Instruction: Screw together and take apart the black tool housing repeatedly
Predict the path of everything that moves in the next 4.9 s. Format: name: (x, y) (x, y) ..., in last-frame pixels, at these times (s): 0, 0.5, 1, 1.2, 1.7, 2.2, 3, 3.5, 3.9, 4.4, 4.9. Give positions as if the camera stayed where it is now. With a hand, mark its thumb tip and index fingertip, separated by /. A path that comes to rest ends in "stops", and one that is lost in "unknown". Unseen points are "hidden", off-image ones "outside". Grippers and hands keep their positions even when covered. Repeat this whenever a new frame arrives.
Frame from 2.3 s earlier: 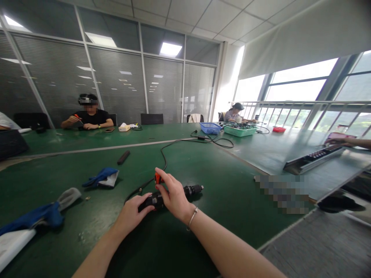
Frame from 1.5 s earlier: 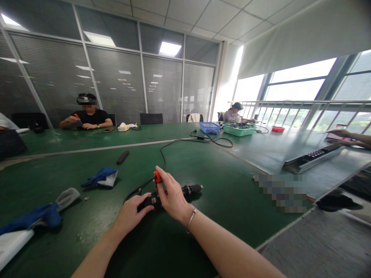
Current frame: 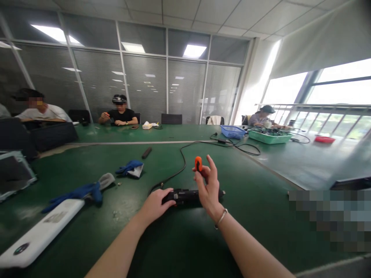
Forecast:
orange and black screwdriver: (198, 167) (181, 222) (187, 217) stops
black corded electric tool body: (193, 199) (192, 198) (196, 195) (192, 196) (189, 198) (194, 190) (254, 170) (252, 168) (252, 170) (256, 177) (256, 177)
black tool housing cover: (189, 195) (188, 194) (187, 192) (187, 193) (186, 193) (192, 185) (252, 168) (250, 166) (252, 162) (221, 171) (186, 185)
left hand: (174, 201)/(174, 191) (173, 199)/(174, 189) (172, 199)/(173, 190) (172, 200)/(174, 190) (171, 200)/(172, 192) (168, 196)/(169, 186) (167, 197)/(169, 194) (167, 197)/(169, 194) (167, 198)/(169, 194) (166, 198)/(169, 196) (167, 199)/(166, 181)
right hand: (197, 174)/(207, 157) (186, 227)/(171, 219) (188, 202)/(185, 199) (195, 199)/(192, 188) (200, 200)/(196, 191) (209, 193)/(205, 185) (256, 174)/(260, 177) (256, 172)/(259, 173) (259, 170)/(263, 170) (230, 176)/(232, 175) (198, 188)/(196, 183)

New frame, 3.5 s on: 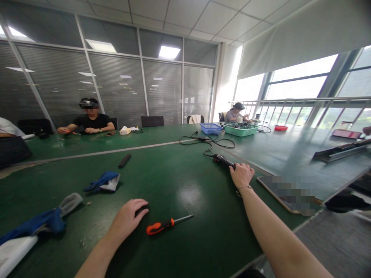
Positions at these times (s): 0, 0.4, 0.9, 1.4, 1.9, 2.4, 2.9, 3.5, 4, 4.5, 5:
black corded electric tool body: (227, 164) (227, 165) (230, 172) (230, 172) (230, 172) (229, 170) (181, 181) (166, 194) stops
black tool housing cover: (227, 161) (227, 158) (202, 170) (167, 191) (166, 210) (166, 210) (167, 209) (165, 201) (164, 194) stops
left hand: (147, 210)/(149, 205) (146, 210)/(149, 206) (145, 211)/(149, 207) (146, 211)/(145, 192) (152, 224)/(153, 210) (153, 224)/(154, 210) (153, 226)/(155, 209) (151, 213)/(152, 198) (148, 206)/(152, 191) (146, 203)/(149, 190) (146, 208)/(149, 193)
right hand: (231, 166)/(234, 166) (233, 164)/(237, 163) (209, 174)/(212, 173) (180, 192)/(178, 187) (184, 190)/(183, 188) (231, 174)/(236, 177) (189, 186)/(189, 179) (183, 186)/(178, 179) (178, 195)/(171, 186) stops

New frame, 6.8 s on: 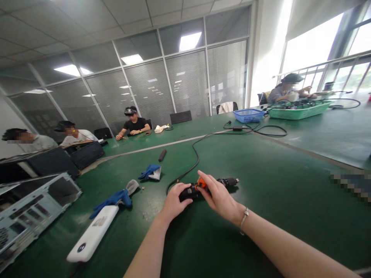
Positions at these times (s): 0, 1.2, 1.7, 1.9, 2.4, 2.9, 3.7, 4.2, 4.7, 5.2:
orange and black screwdriver: (202, 184) (198, 191) (199, 186) (201, 190) (203, 189) (203, 186) (202, 187) (200, 190) (202, 186) (202, 185)
left hand: (190, 201)/(191, 186) (195, 209)/(196, 192) (194, 206)/(196, 190) (194, 205)/(196, 189) (195, 206)/(196, 189) (194, 206)/(195, 189) (194, 206)/(195, 189) (195, 206)/(197, 190) (195, 207)/(197, 190) (195, 202)/(197, 189)
right hand: (202, 189)/(198, 172) (200, 195)/(193, 183) (203, 193)/(196, 180) (202, 194)/(197, 181) (202, 194)/(197, 183) (205, 192)/(199, 178) (204, 193)/(199, 181) (204, 195)/(196, 183) (206, 192)/(199, 178) (204, 191)/(199, 176)

